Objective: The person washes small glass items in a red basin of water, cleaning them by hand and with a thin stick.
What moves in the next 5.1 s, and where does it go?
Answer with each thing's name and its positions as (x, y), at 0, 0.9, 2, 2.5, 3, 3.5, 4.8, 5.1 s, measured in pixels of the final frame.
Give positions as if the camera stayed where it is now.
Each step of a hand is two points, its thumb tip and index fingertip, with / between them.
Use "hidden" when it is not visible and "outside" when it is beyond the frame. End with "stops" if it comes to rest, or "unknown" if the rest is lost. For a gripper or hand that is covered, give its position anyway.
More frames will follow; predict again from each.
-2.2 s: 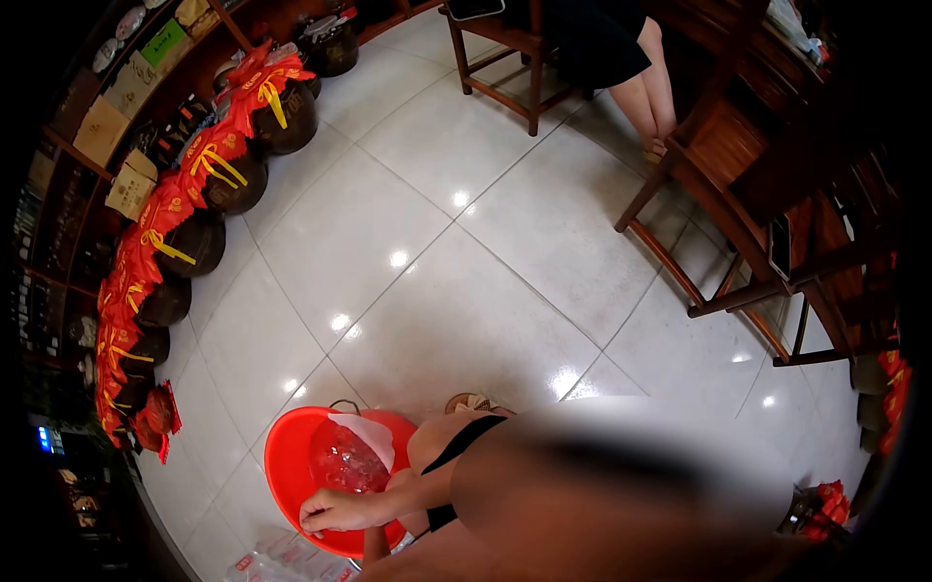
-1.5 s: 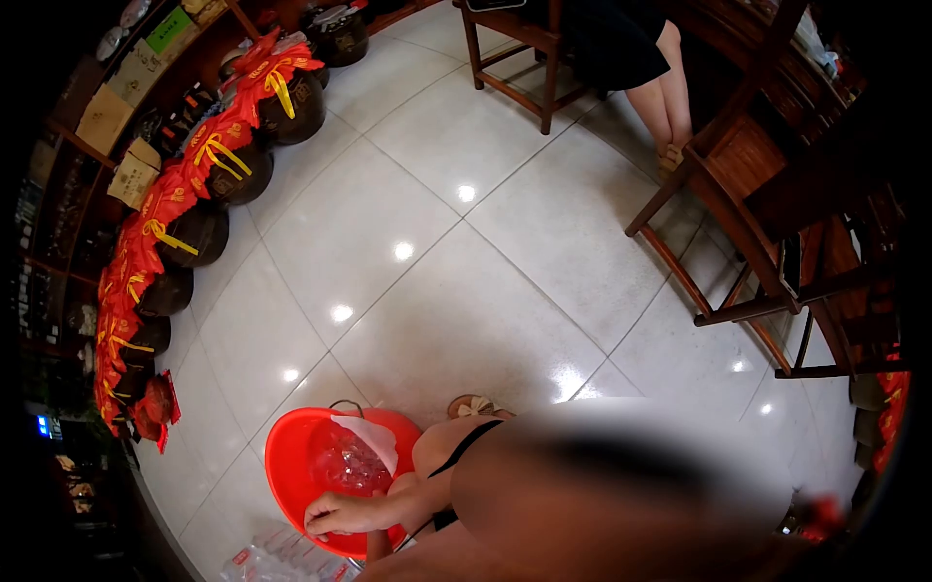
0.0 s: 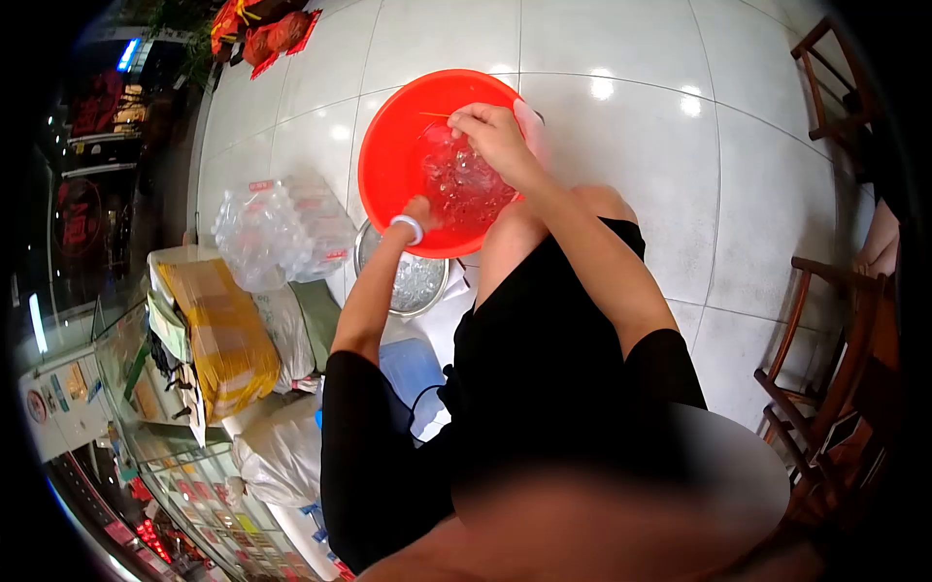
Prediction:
small clear glass cup: hidden hidden hidden (439, 204) (434, 178) (435, 178) (442, 173) (438, 191)
left hand: (430, 205)/(429, 202) (442, 209)/(437, 201) (428, 210)/(423, 204) (442, 194)/(444, 198) (422, 164)/(434, 165) (421, 166)/(442, 174) (447, 185)/(443, 169) (444, 201)/(442, 192)

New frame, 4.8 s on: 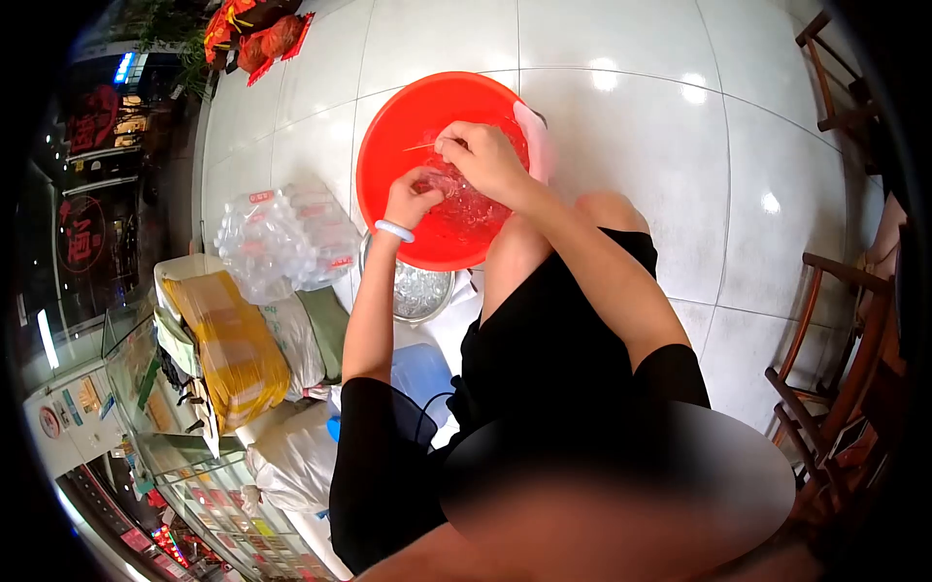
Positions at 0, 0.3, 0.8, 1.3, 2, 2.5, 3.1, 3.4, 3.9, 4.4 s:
thin wooden stick: (419, 147) (420, 148) (419, 144) (416, 149) (420, 138) (430, 128) stops
small clear glass cup: (440, 185) (438, 203) (439, 184) (436, 183) (432, 182) (401, 177) (413, 181) (402, 176) (395, 187) (404, 185)
left hand: (446, 198)/(441, 180) (444, 213)/(442, 202) (447, 201)/(445, 199) (450, 215)/(446, 205) (442, 192)/(446, 185) (384, 167)/(426, 166) (395, 177)/(443, 179) (380, 185)/(420, 161) (364, 191)/(416, 166) (369, 190)/(427, 165)

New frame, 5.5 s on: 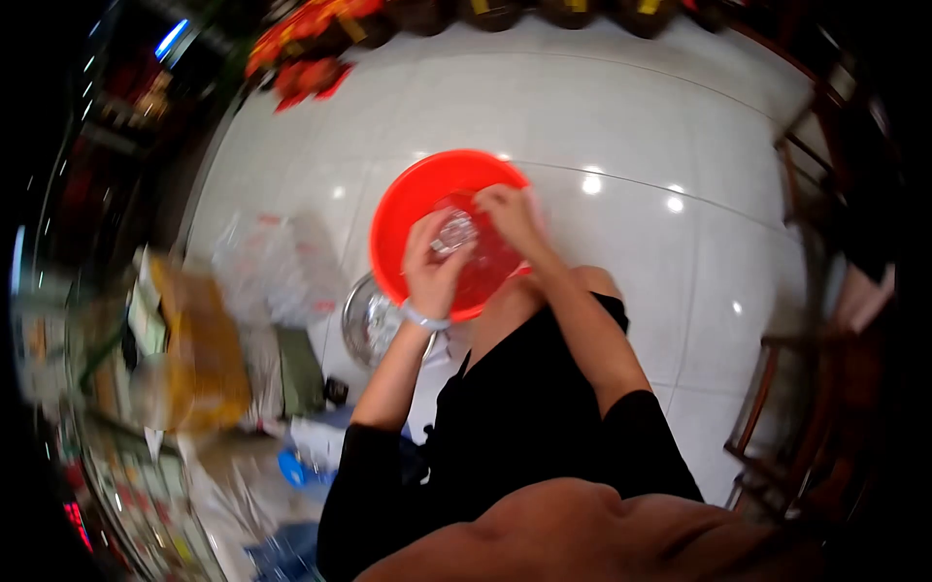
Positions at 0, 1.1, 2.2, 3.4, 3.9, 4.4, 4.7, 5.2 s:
thin wooden stick: hidden (457, 194) (453, 200) (525, 149) (524, 154) (515, 150) (505, 156) (500, 156)
small clear glass cup: (454, 231) (438, 237) (393, 342) hidden hidden hidden hidden hidden
small clear glass cup: hidden hidden hidden hidden hidden (477, 239) (448, 232) (431, 213)
left hand: (466, 245)/(449, 212) (422, 228)/(450, 232) (409, 344)/(402, 353) (519, 236)/(522, 226) (518, 244)/(515, 236) (476, 229)/(489, 235) (440, 216)/(463, 223) (420, 195)/(443, 200)
right hand: (475, 197)/(472, 201) (474, 199)/(472, 205) (467, 201)/(465, 207) (531, 164)/(521, 168) (533, 167)/(523, 170) (524, 166)/(515, 169) (515, 171)/(506, 172) (510, 169)/(504, 174)

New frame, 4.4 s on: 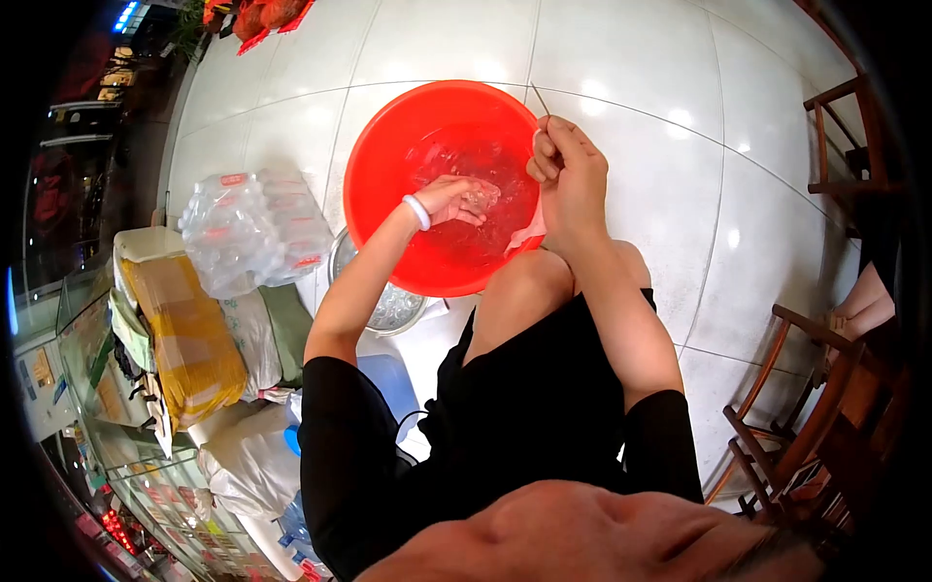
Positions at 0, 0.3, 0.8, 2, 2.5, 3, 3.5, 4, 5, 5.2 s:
thin wooden stick: (540, 99) (523, 106) (516, 106) (438, 195) (450, 190) (445, 198) (448, 182) hidden hidden hidden
small clear glass cup: (478, 196) (440, 197) (415, 183) (413, 211) (433, 197) (429, 212) (428, 196) (435, 225) (417, 228) (416, 220)
left hand: (477, 185)/(493, 190) (428, 178)/(460, 182) (398, 159)/(431, 162) (399, 180)/(441, 195) (414, 184)/(445, 184) (418, 181)/(449, 208) (405, 180)/(434, 169) (416, 201)/(446, 218) (387, 206)/(412, 213) (390, 214)/(416, 192)
right hand: (553, 125)/(540, 127) (538, 129)/(524, 130) (531, 126)/(521, 132) (462, 192)/(453, 189) (468, 192)/(461, 188) (461, 197)/(456, 197) (461, 178)/(455, 179) (452, 224)/(452, 223) (434, 220)/(429, 215) (444, 192)/(437, 194)

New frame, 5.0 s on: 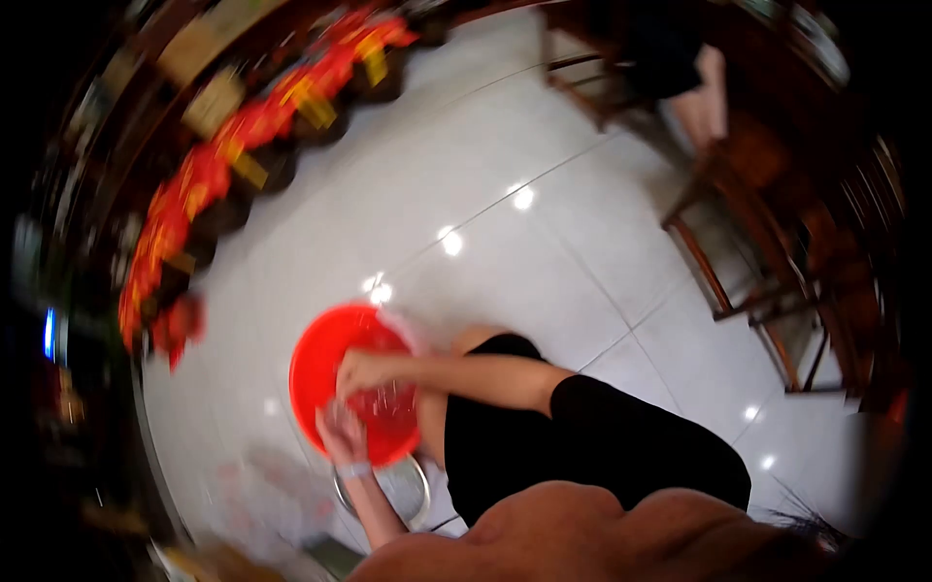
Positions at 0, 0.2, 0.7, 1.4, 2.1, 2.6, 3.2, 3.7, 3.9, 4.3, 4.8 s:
thin wooden stick: hidden hidden (332, 399) (329, 388) (323, 339) (335, 324) (325, 330) stops
small clear glass cup: (344, 412) (334, 404) (330, 408) (328, 412) (351, 390) (372, 389) (368, 398) (367, 392) (366, 391) (367, 390) (359, 394)
left hand: (319, 409)/(335, 405) (317, 408)/(325, 390) (322, 416)/(318, 389) (306, 419)/(332, 403) (363, 384)/(361, 383) (376, 391)/(362, 382) (391, 400)/(384, 396) (392, 398)/(382, 387) (393, 397)/(380, 387) (391, 397)/(382, 386) (372, 401)/(361, 394)
right hand: (344, 398)/(341, 398) (338, 379)/(336, 383) (339, 388)/(337, 390) (339, 374)/(339, 374) (339, 333)/(334, 333) (348, 317)/(345, 318) (343, 325)/(339, 328) stops

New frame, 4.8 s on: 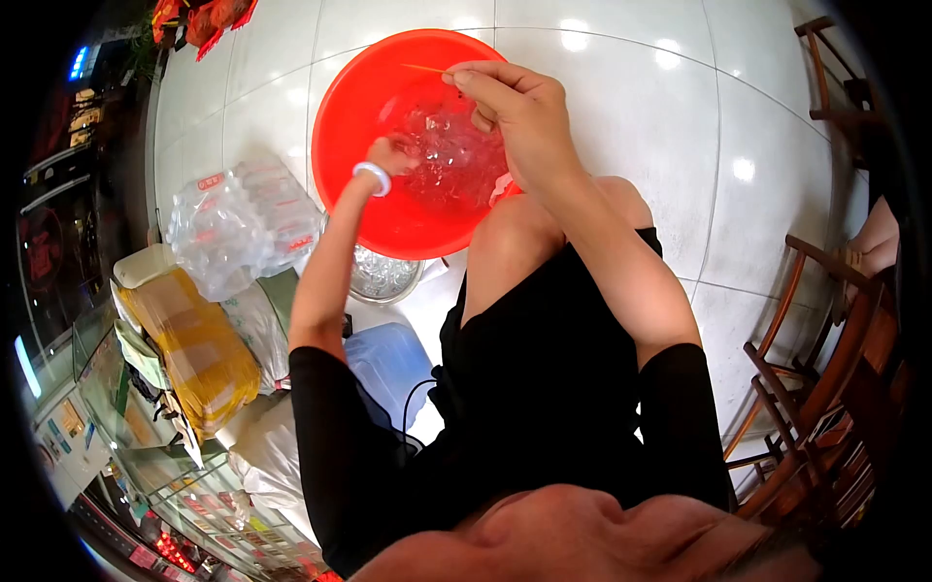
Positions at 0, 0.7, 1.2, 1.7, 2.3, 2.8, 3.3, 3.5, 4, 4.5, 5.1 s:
thin wooden stick: (424, 68) (414, 83) (421, 72) (418, 75) (424, 75) (422, 83) (412, 93) (411, 94) (403, 97) (460, 46) (471, 40)
small clear glass cup: (403, 147) (372, 128) (388, 149) (382, 162) (373, 180) (293, 202) (369, 271) hidden hidden hidden hidden
left hand: (415, 164)/(406, 147) (388, 136)/(387, 126) (414, 169)/(417, 155) (407, 177)/(411, 169) (377, 188)/(385, 165) (298, 208)/(290, 198) (382, 271)/(380, 277) (371, 268)/(368, 273) (293, 217)/(293, 210) (435, 158)/(435, 153) (474, 200)/(469, 194)
right hand: (463, 76)/(450, 77) (452, 90)/(440, 89) (455, 86)/(443, 83) (455, 85)/(443, 83) (454, 86)/(449, 83) (447, 92)/(439, 90) (434, 103)/(427, 101) (435, 103)/(427, 102) (434, 101)/(425, 104) (485, 63)/(468, 73) (498, 55)/(475, 65)

